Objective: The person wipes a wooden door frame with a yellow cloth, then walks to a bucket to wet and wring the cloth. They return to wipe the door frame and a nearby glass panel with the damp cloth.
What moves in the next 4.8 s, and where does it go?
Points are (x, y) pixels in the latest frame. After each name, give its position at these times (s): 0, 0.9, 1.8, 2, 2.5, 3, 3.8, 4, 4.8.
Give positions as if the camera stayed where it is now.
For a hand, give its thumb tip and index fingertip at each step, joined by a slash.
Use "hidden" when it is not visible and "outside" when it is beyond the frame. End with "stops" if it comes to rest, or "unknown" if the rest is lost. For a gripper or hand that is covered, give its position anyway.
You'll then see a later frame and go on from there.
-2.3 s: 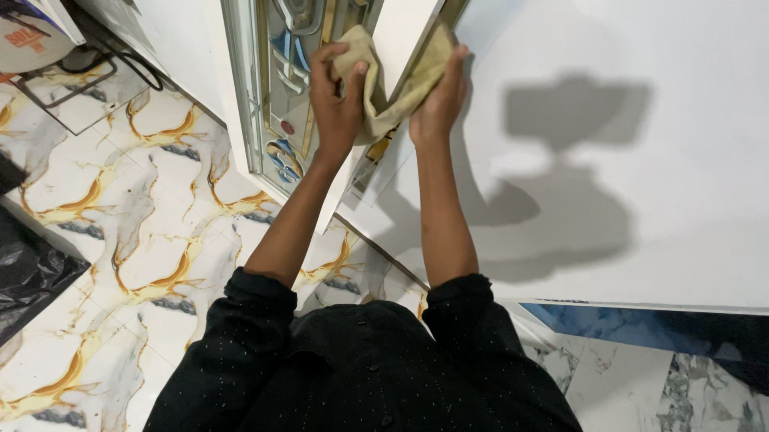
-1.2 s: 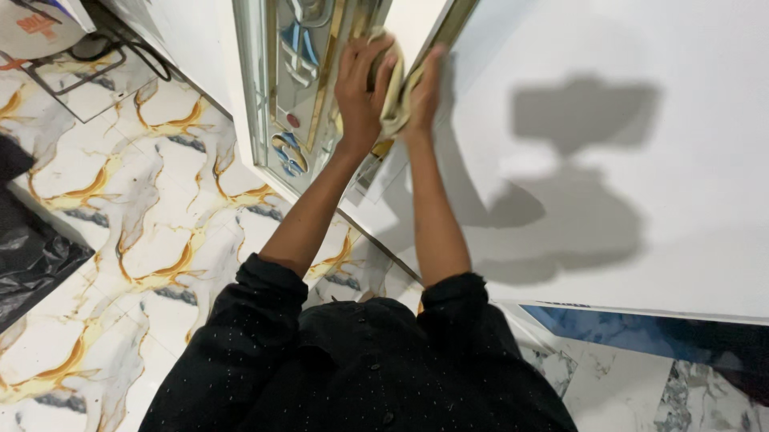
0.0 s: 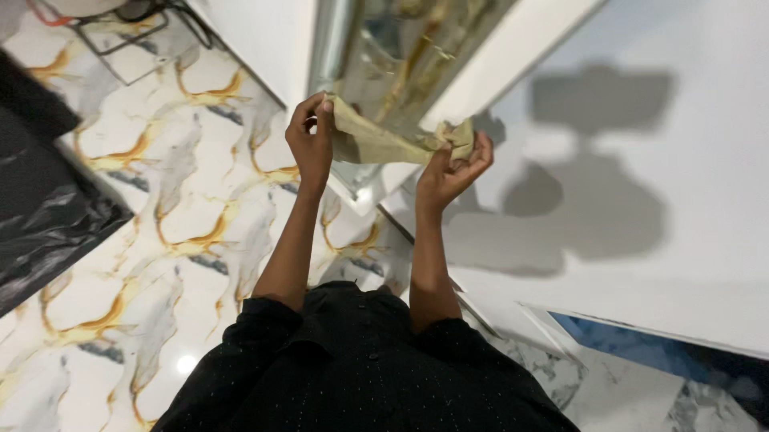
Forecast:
yellow cloth: (390, 142) outside outside outside outside outside outside outside outside
left hand: (328, 106)/(326, 100) outside outside outside outside outside outside outside outside
right hand: (448, 150)/(477, 140) outside outside outside outside outside outside outside outside

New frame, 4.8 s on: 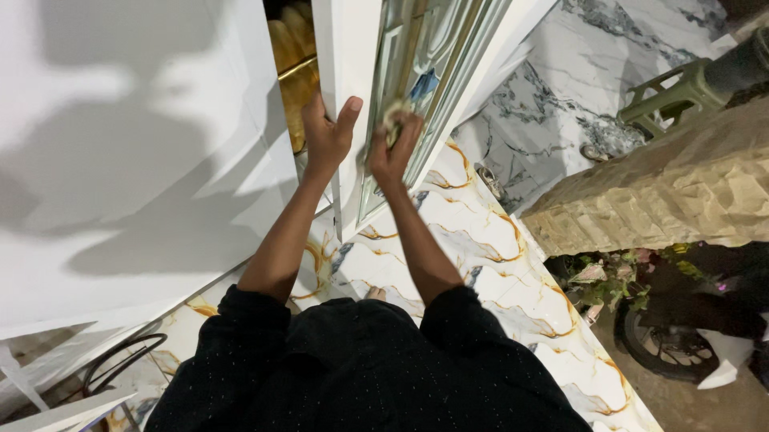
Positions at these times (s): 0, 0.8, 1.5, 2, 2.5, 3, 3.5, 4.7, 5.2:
yellow cloth: (394, 118) (411, 68) (425, 72) (412, 134) (431, 86) (458, 10) (459, 60) (425, 121) (398, 120)
left hand: (358, 99)/(347, 85) (357, 100)/(349, 92) (356, 99)/(348, 90) (356, 99)/(344, 90) (354, 96)/(341, 95) (370, 100)/(353, 81) (373, 101)/(352, 79) (364, 99)/(348, 103) (364, 103)/(346, 95)
right hand: (383, 124)/(392, 116) (395, 80)/(405, 71) (417, 62)/(425, 55) (409, 130)/(413, 128) (414, 94)/(428, 80) (445, 2)/outside (449, 63)/(460, 48) (413, 126)/(421, 116) (376, 138)/(374, 127)

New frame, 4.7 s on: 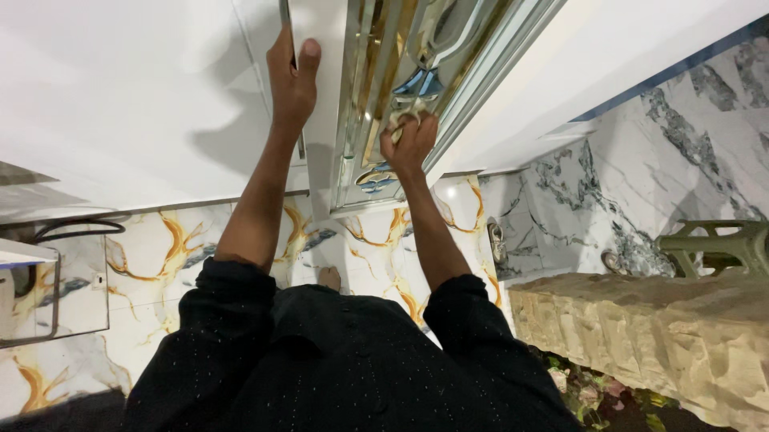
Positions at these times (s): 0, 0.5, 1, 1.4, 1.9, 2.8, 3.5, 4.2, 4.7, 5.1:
yellow cloth: (406, 121) (374, 106) (413, 14) (392, 132) (441, 22) (417, 157) (385, 166) (373, 178) stops
left hand: (312, 44)/(310, 51) (312, 49)/(311, 42) (306, 46)/(310, 40) (314, 43)/(300, 56) (305, 45)/(318, 33) (301, 51)/(306, 34) (275, 84)/(296, 89) (272, 88)/(295, 83) (273, 89)/(298, 88) (275, 91)/(298, 90)
right hand: (392, 121)/(403, 114) (345, 113)/(345, 99) (386, 25)/(399, 14) (379, 133)/(387, 124) (434, 15)/(455, 10) (439, 145)/(441, 125) (420, 149)/(421, 131) (411, 156)/(412, 140) stops

